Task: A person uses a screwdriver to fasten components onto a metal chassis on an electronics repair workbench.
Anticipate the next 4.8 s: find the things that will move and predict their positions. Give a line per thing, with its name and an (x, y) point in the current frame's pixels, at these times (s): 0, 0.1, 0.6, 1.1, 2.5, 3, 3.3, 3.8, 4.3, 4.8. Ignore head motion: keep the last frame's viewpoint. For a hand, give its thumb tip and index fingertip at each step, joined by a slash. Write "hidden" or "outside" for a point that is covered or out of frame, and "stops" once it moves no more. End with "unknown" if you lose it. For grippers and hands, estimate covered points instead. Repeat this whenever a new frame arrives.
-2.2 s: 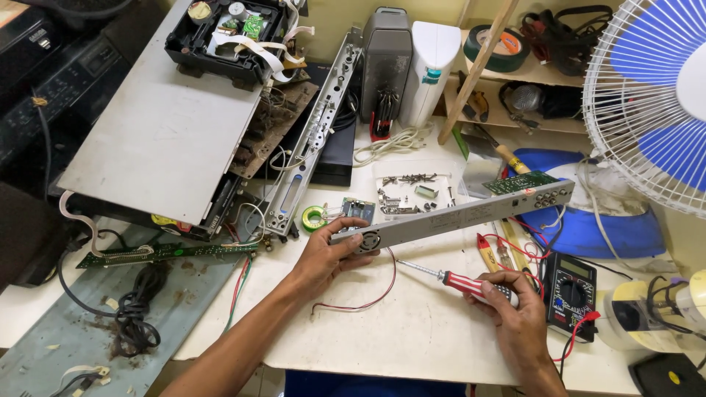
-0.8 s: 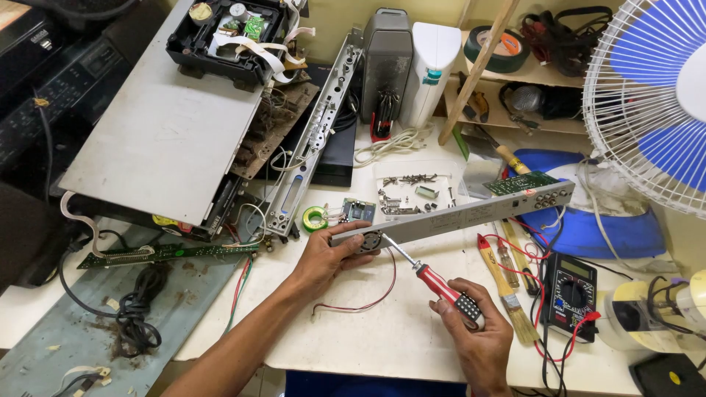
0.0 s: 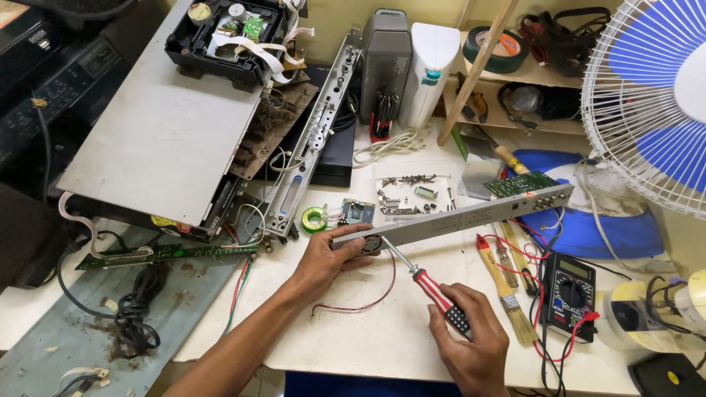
screwdriver with stars-and-stripes handle: (426, 283) (422, 284) (419, 296) (417, 304) (417, 311) stops
left hand: (365, 243)/(370, 226) (365, 243)/(372, 226) (371, 251)/(378, 232) (375, 256)/(381, 236) (375, 261)/(384, 239) stops
right hand: (433, 307)/(444, 285) (426, 311)/(439, 288) (427, 307)/(429, 304) (434, 309)/(410, 322) (433, 311)/(404, 325) (430, 313)/(409, 323) (419, 329)/(421, 326) (428, 322)/(424, 335) (434, 314)/(406, 329) (429, 320)/(408, 329)

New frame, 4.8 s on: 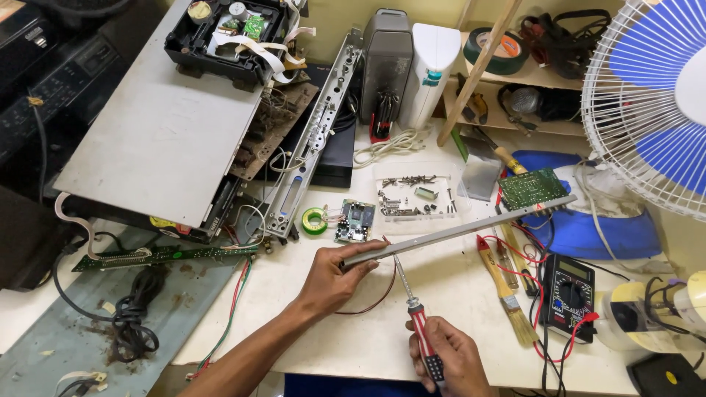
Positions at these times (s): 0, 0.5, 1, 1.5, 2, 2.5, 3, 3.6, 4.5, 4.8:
screwdriver with stars-and-stripes handle: (418, 315) (417, 316) (415, 318) (417, 319) (412, 321) (412, 321) (412, 320) (413, 319) (424, 317) (433, 314)
left hand: (378, 265)/(384, 243) (376, 265)/(384, 244) (376, 267)/(384, 245) (378, 268)/(384, 245) (377, 267)/(384, 246) (377, 269)/(385, 245) (379, 267)/(385, 244) (378, 267)/(384, 244) (368, 248)/(372, 228) (369, 255)/(376, 237)
right hand: (429, 322)/(408, 331) (430, 321)/(408, 333) (432, 317)/(400, 339) (435, 314)/(403, 332) (422, 329)/(397, 334) (424, 333)/(403, 333) (420, 335)/(409, 335) (425, 330)/(405, 334) (439, 325)/(410, 330) (441, 321)/(424, 316)

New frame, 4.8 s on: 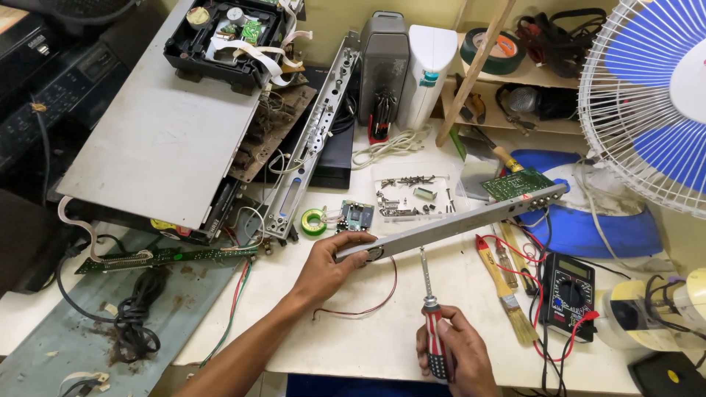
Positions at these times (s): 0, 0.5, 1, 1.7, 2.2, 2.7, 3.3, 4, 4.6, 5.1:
screwdriver with stars-and-stripes handle: (432, 313) (468, 257) (490, 198) (471, 192) (482, 189) (470, 221) (459, 241) (467, 204) (465, 206) (422, 262)
left hand: (367, 255)/(374, 237) (369, 266)/(377, 245) (366, 265)/(376, 246) (366, 264)/(377, 244) (367, 265)/(377, 244) (367, 264)/(376, 244) (366, 267)/(368, 248) (365, 266)/(368, 249) (370, 260)/(365, 239) (356, 237)/(369, 238)
right hand: (441, 320)/(424, 316) (468, 249)/(464, 228) (450, 194)/(440, 187) (428, 189)/(428, 192) (422, 193)/(431, 196) (483, 173)/(461, 192) (438, 251)/(450, 222) (457, 210)/(447, 197) (455, 210)/(444, 194) (420, 273)/(410, 241)

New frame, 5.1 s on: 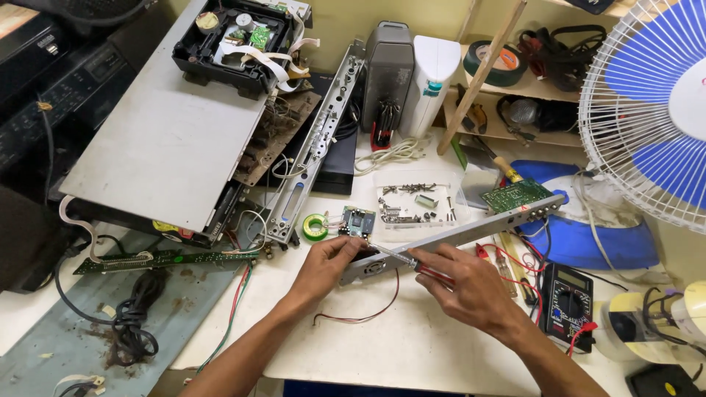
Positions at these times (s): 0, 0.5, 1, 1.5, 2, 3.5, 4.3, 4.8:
screwdriver with stars-and-stripes handle: (422, 269) (414, 277) (405, 286) (403, 287) (400, 289) stops
right hand: (420, 280)/(411, 248) (412, 287)/(402, 254) (399, 295)/(396, 262) (397, 296)/(395, 262) (391, 297)/(389, 273) (391, 300)/(388, 276) stops

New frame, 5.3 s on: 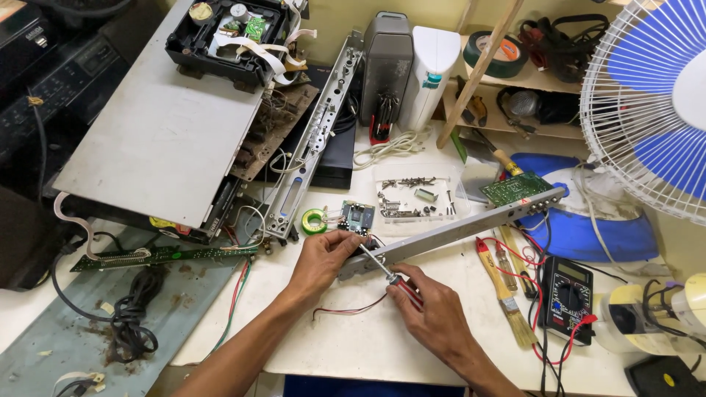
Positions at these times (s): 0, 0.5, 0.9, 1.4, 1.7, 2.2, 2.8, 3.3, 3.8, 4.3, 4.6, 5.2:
screwdriver with stars-and-stripes handle: (400, 283) (402, 278) (402, 278) (403, 278) (402, 278) (404, 279) (403, 281) (402, 282) (429, 316) (421, 313) stops
left hand: (361, 238)/(369, 237) (364, 239)/(371, 237) (365, 240)/(370, 238) (364, 240)/(370, 239) (364, 240)/(371, 239) (365, 240)/(372, 238) (362, 238)/(370, 238) (361, 236)/(372, 237) (372, 259)/(372, 234) (373, 269)/(376, 237) stops
right hand: (390, 290)/(391, 269) (389, 278)/(398, 269) (389, 281)/(398, 273) (389, 280)/(397, 271) (388, 281)/(397, 271) (399, 290)/(410, 275) (394, 287)/(399, 261) (392, 291)/(399, 266) (427, 332)/(430, 304) (419, 328)/(420, 300) (419, 327)/(421, 302) (425, 337)/(421, 304)

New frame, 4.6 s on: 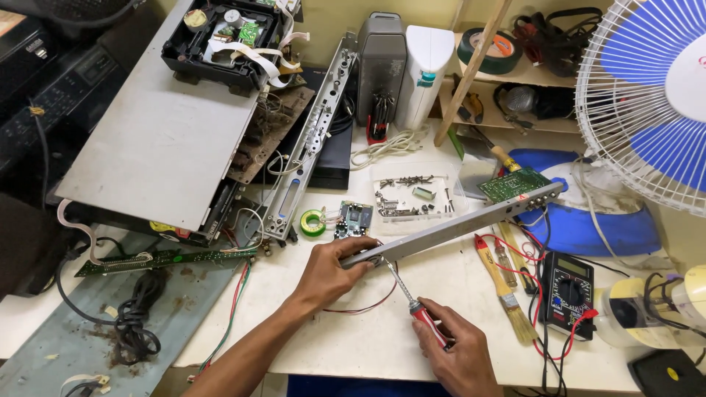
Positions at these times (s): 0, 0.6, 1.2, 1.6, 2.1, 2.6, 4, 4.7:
screwdriver with stars-and-stripes handle: (418, 311) (417, 313) (420, 310) (418, 304) (417, 303) (418, 304) (411, 298) (410, 298)
left hand: (370, 267)/(375, 240) (374, 265)/(374, 233) (360, 243)/(365, 235) (360, 244)/(362, 238) (361, 245)/(365, 234) (362, 246)/(364, 236) (364, 251)/(366, 238) (365, 253)/(366, 240)
right hand: (417, 325)/(418, 299) (423, 334)/(419, 302) (421, 328)/(423, 295) (419, 322)/(419, 289) (418, 321)/(419, 287) (420, 319)/(419, 288) (412, 314)/(410, 285) (411, 315)/(410, 284)

